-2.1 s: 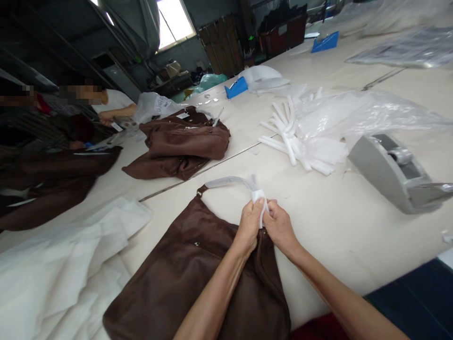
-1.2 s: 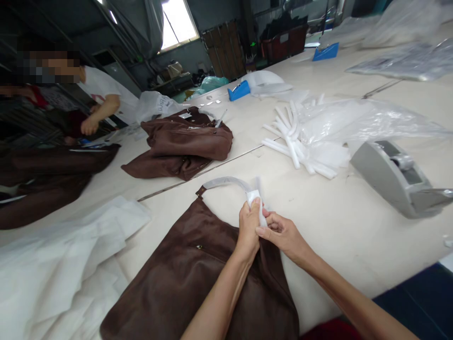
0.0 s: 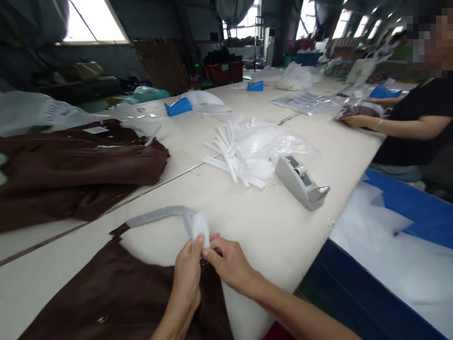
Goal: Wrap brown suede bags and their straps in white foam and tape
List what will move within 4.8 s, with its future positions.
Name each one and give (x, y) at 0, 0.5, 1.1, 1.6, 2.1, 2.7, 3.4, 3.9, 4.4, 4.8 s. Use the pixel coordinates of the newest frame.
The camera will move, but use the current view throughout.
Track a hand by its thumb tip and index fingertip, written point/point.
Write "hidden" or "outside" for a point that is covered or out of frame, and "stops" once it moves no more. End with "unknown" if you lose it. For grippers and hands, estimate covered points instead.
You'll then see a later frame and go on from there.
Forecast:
brown suede bag: (106, 316) (123, 287) (123, 304) (118, 328) outside outside outside outside outside outside
small white foam piece: (200, 230) (204, 234) (210, 236) (208, 238) (210, 241) (211, 243) (209, 245) (228, 245) (227, 238) (232, 238)
clear tape strip: hidden hidden (312, 182) (333, 217) (249, 244) (215, 244) (211, 245) hidden hidden hidden
left hand: (208, 235)/(209, 238) (207, 235)/(210, 247) (214, 238)/(216, 248) (214, 240)/(215, 248) (212, 242)/(215, 250) (205, 241)/(216, 254) (208, 243)/(218, 247) (215, 249)/(226, 233) (216, 244)/(225, 233) (150, 223)/(148, 220)
right hand: (204, 255)/(211, 265) (315, 183)/(314, 186) (311, 180)/(317, 186) (331, 206)/(338, 211) (252, 243)/(258, 250) (214, 244)/(224, 253) (211, 245)/(215, 253) (220, 251)/(222, 256) (238, 211)/(238, 214) (190, 324)/(180, 310)

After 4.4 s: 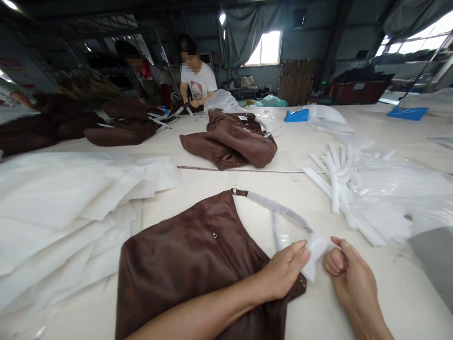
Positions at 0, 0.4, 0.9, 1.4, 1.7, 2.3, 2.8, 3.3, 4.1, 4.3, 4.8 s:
brown suede bag: (195, 279) (207, 261) (236, 257) (246, 257) (246, 262) (208, 291) (208, 283) (207, 282) (212, 282) (211, 279) (210, 274)
small white foam piece: hidden hidden hidden hidden (400, 220) (258, 239) (244, 203) (240, 207) (245, 217) (245, 219) (242, 214)
left hand: (309, 252)/(312, 248) (260, 190)/(256, 187) (258, 206)/(249, 211) (248, 206)/(242, 212) (247, 206)/(242, 212) (242, 208)/(241, 213) (239, 206)/(234, 204) (235, 209)/(235, 213) (238, 218)/(243, 215) (239, 217)/(244, 216) (239, 213)/(244, 211)
right hand: (338, 239)/(331, 241) (277, 297)/(271, 276) (267, 305)/(262, 286) (381, 204)/(390, 198) (401, 212)/(402, 213) (265, 245)/(264, 238) (247, 209)/(249, 206) (245, 211)/(248, 212) (246, 212)/(252, 215) (249, 213)/(258, 216) (256, 229)/(245, 221)

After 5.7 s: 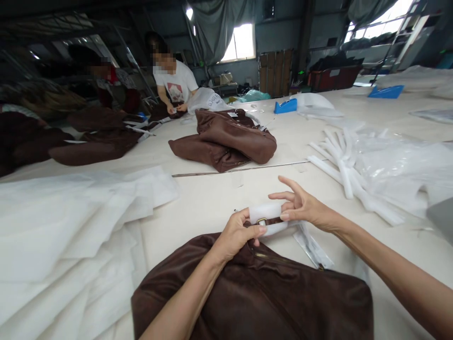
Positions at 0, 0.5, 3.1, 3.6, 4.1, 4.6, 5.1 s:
brown suede bag: (251, 300) (251, 296) hidden hidden (277, 292) (247, 311) (253, 313)
small white foam piece: (268, 217) (263, 224) hidden hidden (273, 215) (277, 221) (277, 222)
clear tape strip: hidden hidden outside outside (408, 272) (274, 230) (277, 225)
right hand: (278, 220)/(271, 188) (272, 231)/(256, 221) outside outside outside (279, 225)/(281, 236) (283, 231)/(282, 237)

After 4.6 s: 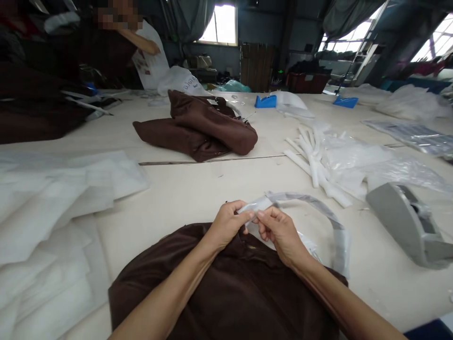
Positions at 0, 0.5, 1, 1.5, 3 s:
small white foam piece: (256, 209) (255, 209) (250, 207) (254, 208) (256, 193)
clear tape strip: (253, 216) (257, 212) (253, 205) (255, 208) hidden
left hand: (257, 213)/(253, 217) (258, 211)/(255, 217) (254, 208)/(253, 212) (256, 208)/(258, 206) (209, 222)/(201, 215)
right hand: (259, 211)/(260, 221) (262, 216)/(261, 223) (259, 211)/(257, 217) (257, 210)/(255, 212) (353, 297)/(354, 323)

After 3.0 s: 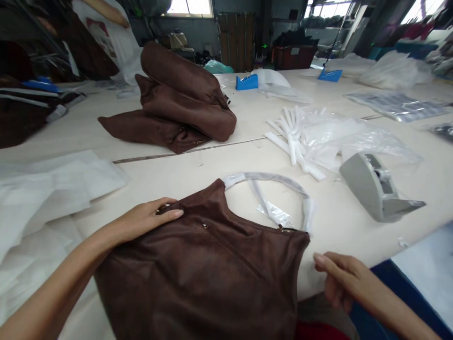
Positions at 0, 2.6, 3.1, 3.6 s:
brown suede bag: (205, 274) hidden hidden (315, 189)
right hand: (314, 255)/(317, 276) outside unknown

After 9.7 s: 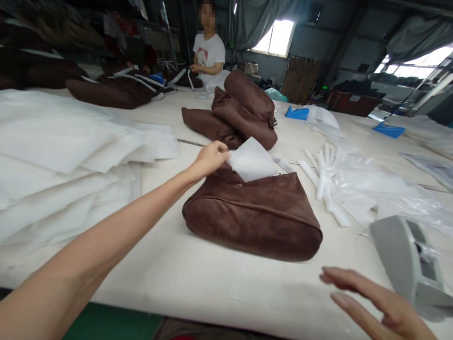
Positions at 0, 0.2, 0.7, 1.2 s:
left hand: (233, 155)/(236, 161) (235, 189)/(234, 161) (227, 218)/(233, 211) (207, 215)/(207, 228)
right hand: (338, 299)/(323, 274) (311, 247)/(315, 211) (298, 236)/(297, 236) (300, 249)/(288, 243)

